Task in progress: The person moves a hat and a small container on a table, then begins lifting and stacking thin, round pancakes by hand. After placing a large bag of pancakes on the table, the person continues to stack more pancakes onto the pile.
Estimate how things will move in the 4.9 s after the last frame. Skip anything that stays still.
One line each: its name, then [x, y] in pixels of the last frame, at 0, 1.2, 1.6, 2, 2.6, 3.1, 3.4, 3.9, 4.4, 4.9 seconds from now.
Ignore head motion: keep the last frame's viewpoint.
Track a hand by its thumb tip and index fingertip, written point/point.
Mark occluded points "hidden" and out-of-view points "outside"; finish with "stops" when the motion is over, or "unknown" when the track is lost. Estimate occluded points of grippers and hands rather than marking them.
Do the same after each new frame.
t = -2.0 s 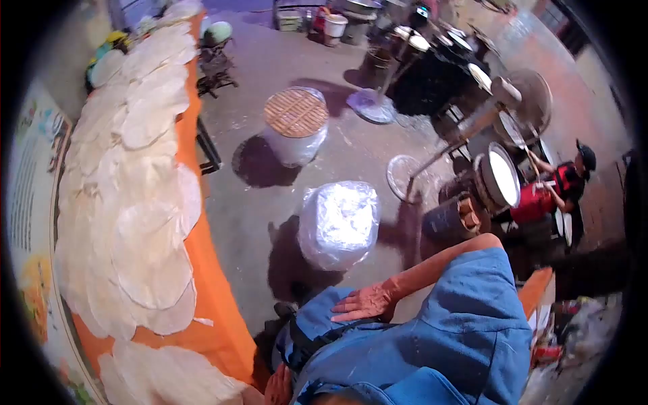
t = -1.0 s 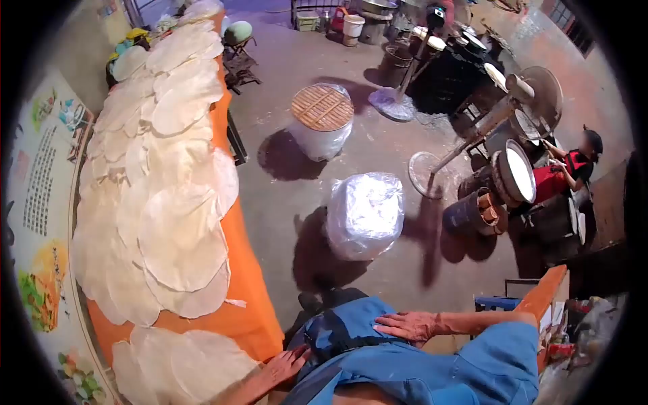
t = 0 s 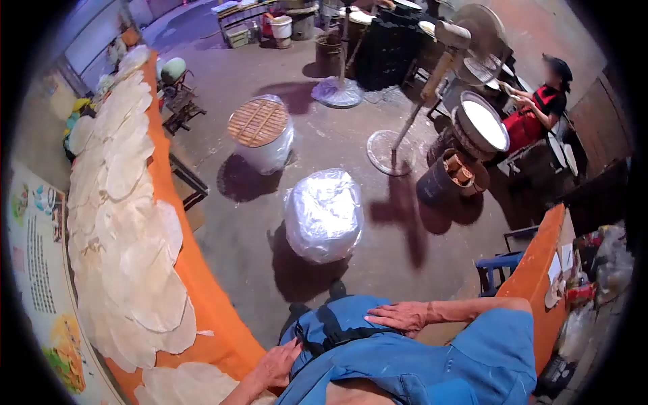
small round jar lid: hidden hidden hidden hidden [581, 281] [581, 281] [581, 281] [583, 280] [587, 281] [574, 295]
right hand: [402, 336]/[368, 317] [376, 371]/[369, 334] [382, 385]/[385, 349] [427, 381]/[441, 357] [478, 348]/[491, 322] [550, 292]/[551, 292] [579, 284]/[578, 286] [583, 276]/[585, 284] [585, 279]/[588, 281] [571, 294]/[571, 300]

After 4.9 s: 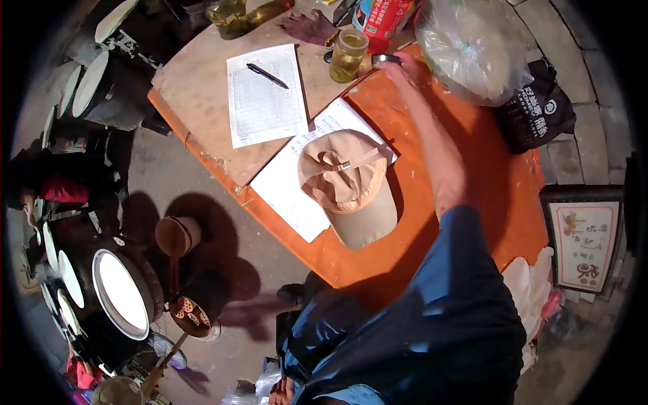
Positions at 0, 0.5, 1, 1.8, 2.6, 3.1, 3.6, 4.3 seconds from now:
beige baseball cap: [348, 185] [348, 185] [348, 185] [348, 185] [350, 207] [364, 178] outside [389, 16]
small round jar lid: [386, 61] [370, 63] [367, 64] [367, 64] [367, 64] [367, 64] [367, 64] hidden
left hand: [294, 373]/[285, 363] [295, 375]/[286, 366] [298, 377]/[290, 367] [324, 402]/[318, 396] [327, 400]/[321, 395] [310, 385]/[305, 378] [311, 381]/[305, 373] [318, 394]/[310, 383]
right hand: [377, 63]/[390, 55] [364, 71]/[378, 60] [402, 134]/[408, 135] [366, 378]/[329, 397] [388, 208]/[395, 210] [416, 158]/[411, 159] outside [363, 323]/[341, 319]

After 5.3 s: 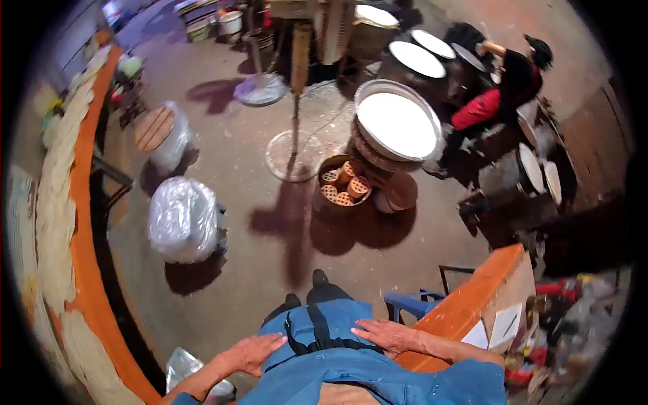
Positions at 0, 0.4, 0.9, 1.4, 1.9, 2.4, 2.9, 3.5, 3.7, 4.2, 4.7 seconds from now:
left hand: [274, 367]/[285, 338] [285, 374]/[284, 342] [231, 372]/[234, 357] [187, 369]/[192, 357] [150, 351]/[143, 332] [124, 342]/[115, 314] [92, 334]/[85, 306] [82, 318]/[78, 291] [80, 305]/[74, 278] [73, 290]/[70, 262] [73, 281]/[71, 261]
right hand: [377, 353]/[353, 328] [379, 319]/[340, 307] [299, 326]/[261, 317] [239, 328]/[193, 323] [160, 279]/[133, 286] [128, 271]/[111, 271] [95, 287]/[85, 278] [90, 272]/[82, 265] [90, 254]/[81, 250] [83, 243]/[81, 236] [81, 250]/[77, 237]

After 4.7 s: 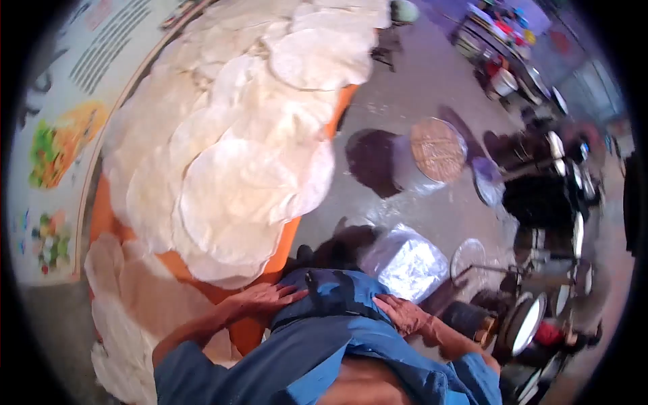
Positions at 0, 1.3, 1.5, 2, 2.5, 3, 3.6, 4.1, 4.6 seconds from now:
thin round pancake: [283, 106] [283, 106] [283, 106] [283, 106] [286, 105] [256, 50] [289, 110] [290, 147] [290, 147]
left hand: [278, 312]/[306, 292] [292, 299]/[315, 292] [299, 294]/[320, 281] [263, 130]/[263, 124] [256, 92]/[242, 83] [251, 15]/[240, 6] [232, 111]/[229, 103] [251, 87]/[242, 86] [257, 57]/[254, 59]
right hand: [386, 335]/[375, 298] [387, 343]/[379, 305] [396, 331]/[390, 298] [405, 308]/[399, 274] [402, 282]/[394, 254] [404, 275]/[396, 242] [406, 262]/[394, 233] [406, 264]/[394, 237] [405, 269]/[396, 243]

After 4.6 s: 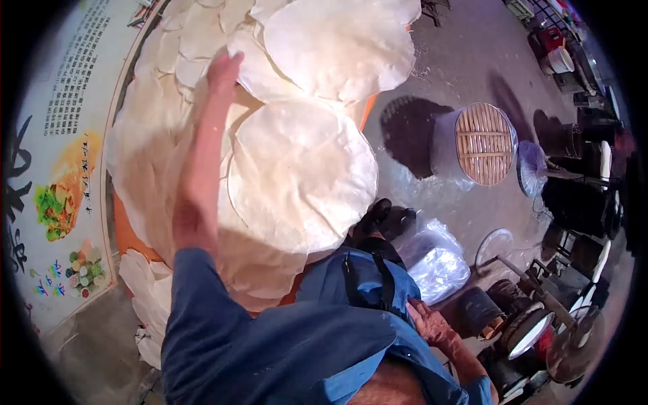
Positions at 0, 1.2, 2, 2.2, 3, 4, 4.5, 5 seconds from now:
thin round pancake: [261, 73] [302, 168] [268, 201] [265, 194] [271, 151] hidden hidden hidden
thin round pancake: hidden hidden [347, 161] [415, 154] [272, 216] [287, 135] stops
left hand: [242, 55]/[240, 54] [274, 210]/[278, 199] [248, 228]/[251, 221] [211, 228]/[212, 223] [221, 221]/[211, 209] [315, 174]/[307, 160] [234, 44]/[230, 48] [231, 22]/[230, 26]
right hand: [409, 329]/[407, 303] [392, 260]/[394, 241] [367, 164]/[357, 167] [481, 130]/[470, 139] [308, 236]/[302, 222] [460, 193]/[456, 180] [470, 155]/[465, 142] [468, 137]/[463, 127]

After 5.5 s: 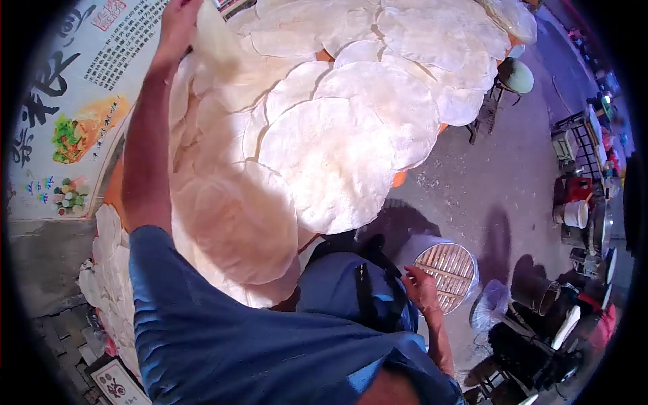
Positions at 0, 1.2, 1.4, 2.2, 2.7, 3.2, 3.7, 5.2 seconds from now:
thin round pancake: [218, 46] [342, 145] [366, 163] [364, 158] [362, 149] [336, 161] [252, 45] hidden
thin round pancake: hidden hidden hidden hidden hidden [451, 170] [533, 242] [426, 102]
left hand: outside [221, 108]/[222, 101] [268, 145]/[268, 134] [371, 164]/[372, 160] [363, 168]/[362, 164] [275, 143]/[284, 135] outside [379, 132]/[376, 112]
right hand: [404, 280]/[406, 269] [420, 155]/[407, 148] [415, 168]/[410, 162] [374, 188]/[378, 165] [377, 181]/[378, 163] [480, 175]/[476, 172] [537, 242]/[541, 232] [458, 178]/[457, 177]

